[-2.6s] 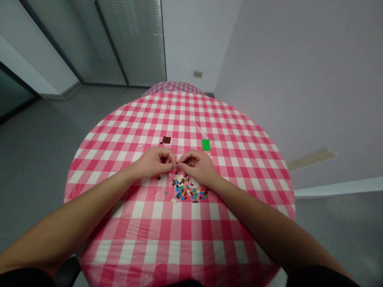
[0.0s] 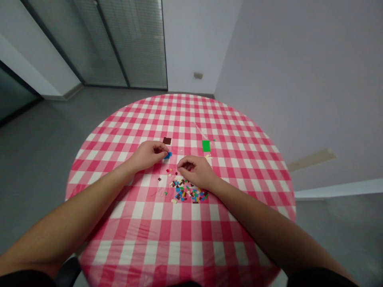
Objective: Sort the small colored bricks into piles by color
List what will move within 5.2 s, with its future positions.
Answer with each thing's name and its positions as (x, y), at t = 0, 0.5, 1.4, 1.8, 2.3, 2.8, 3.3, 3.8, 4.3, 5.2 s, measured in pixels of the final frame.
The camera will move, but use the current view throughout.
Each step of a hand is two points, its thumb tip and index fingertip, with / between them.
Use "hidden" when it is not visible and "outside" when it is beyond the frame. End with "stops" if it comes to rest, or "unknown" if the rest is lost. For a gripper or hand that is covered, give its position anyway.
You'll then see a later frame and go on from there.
thin brown brick: (168, 151) (168, 151) (160, 151) (161, 146) (164, 145) (165, 138) stops
small square brown brick: (159, 179) (159, 179) (159, 179) (159, 179) (159, 179) (159, 179) (159, 179) (161, 178) (176, 163) (178, 163)
left hand: (168, 154)/(169, 154) (169, 154)/(169, 153) (159, 151)/(159, 153) (161, 147)/(161, 149) (163, 145)/(164, 149) (164, 144)/(164, 146) (163, 154)/(163, 155) (161, 180)/(163, 184) (177, 164)/(177, 167) (177, 164)/(177, 166)
right hand: (180, 170)/(177, 170) (180, 170)/(177, 170) (181, 169)/(178, 169) (181, 169)/(178, 169) (181, 169)/(177, 170) (177, 173)/(174, 173) (179, 167)/(176, 168) (180, 162)/(174, 162) (179, 165)/(173, 166) (178, 167)/(179, 166)

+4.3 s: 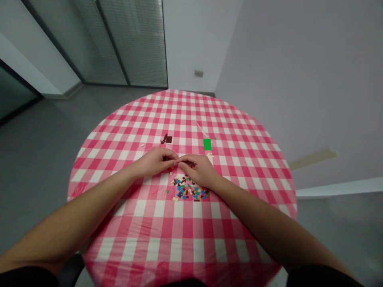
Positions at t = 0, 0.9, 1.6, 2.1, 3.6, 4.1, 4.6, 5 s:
small square brown brick: (178, 162) (179, 162) (177, 163) (158, 142) (162, 141) stops
left hand: (178, 162)/(178, 166) (178, 163)/(178, 164) (179, 165)/(176, 170) (159, 140)/(157, 145) (162, 142)/(163, 142) (154, 139)/(156, 137) (168, 170)/(169, 174) (170, 171)/(173, 175)

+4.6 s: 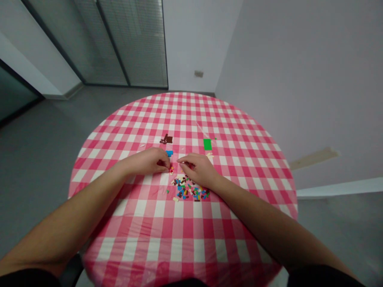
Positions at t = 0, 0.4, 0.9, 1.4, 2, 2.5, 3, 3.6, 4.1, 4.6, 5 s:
small red brick: (169, 169) (172, 170) (178, 164) (182, 167) (228, 141) (230, 147) stops
left hand: (169, 170)/(169, 174) (170, 171)/(173, 175) (176, 166)/(176, 168) (183, 169)/(181, 171) (181, 164)/(181, 169) (183, 171)/(183, 174) (174, 190)/(179, 177) (171, 190)/(167, 187) (169, 191)/(165, 181) (175, 186)/(169, 181) (175, 184)/(168, 180)
right hand: (181, 164)/(176, 164) (181, 164)/(176, 164) (178, 166)/(175, 164) (180, 173)/(184, 164) (229, 141)/(227, 139) (232, 147)/(231, 144) (207, 196)/(194, 171) (199, 188)/(194, 187) (208, 192)/(206, 181) (199, 188)/(196, 181) (196, 189)/(192, 189)

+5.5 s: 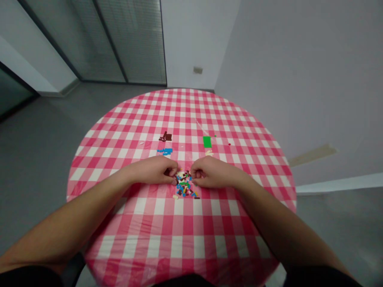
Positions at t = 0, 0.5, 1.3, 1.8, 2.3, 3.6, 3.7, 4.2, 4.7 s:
right hand: (198, 182)/(195, 184) (199, 182)/(193, 183) (198, 186)/(191, 180) (202, 179)/(198, 181) (196, 178)/(194, 178) (197, 177)/(195, 179) (197, 177)/(195, 178) (200, 173)/(193, 177) (201, 174)/(192, 176)

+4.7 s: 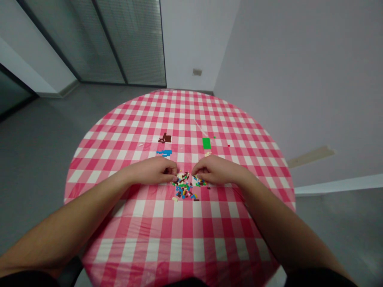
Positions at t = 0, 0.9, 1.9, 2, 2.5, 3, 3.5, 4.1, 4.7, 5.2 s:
left hand: (175, 178)/(172, 182) (175, 179)/(173, 181) (175, 178)/(173, 181) (176, 178)/(173, 181) (179, 177)/(178, 179) (177, 180)/(180, 181) (176, 188)/(176, 193) (177, 188)/(176, 194) (176, 178)/(175, 183) (176, 170)/(176, 174)
right hand: (201, 175)/(192, 178) (200, 180)/(198, 184) (192, 174)/(194, 177) (190, 172)/(192, 174) (191, 176)/(192, 169) (200, 179)/(194, 180) (196, 186)/(188, 191) (193, 187)/(190, 192) (193, 178)/(186, 179) (190, 173)/(186, 174)

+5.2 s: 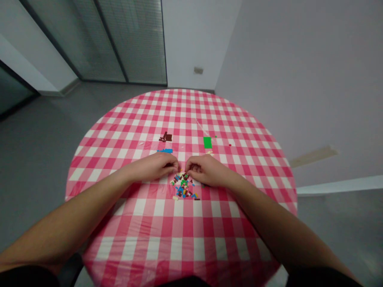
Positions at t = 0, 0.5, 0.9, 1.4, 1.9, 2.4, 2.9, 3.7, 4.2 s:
left hand: (176, 169)/(177, 174) (178, 163)/(179, 165) (173, 164)/(182, 161) (176, 167)/(182, 167) (179, 162)/(179, 165) (175, 161)/(177, 165) (172, 161)/(173, 166) (166, 157)/(164, 161) (171, 173)/(176, 177)
right hand: (190, 173)/(187, 174) (188, 161)/(184, 159) (187, 162)/(185, 161) (185, 162)/(186, 162) (182, 165)/(180, 165) (184, 161)/(178, 161) (187, 162)/(181, 163) (187, 174)/(184, 176) (193, 172)/(188, 173)

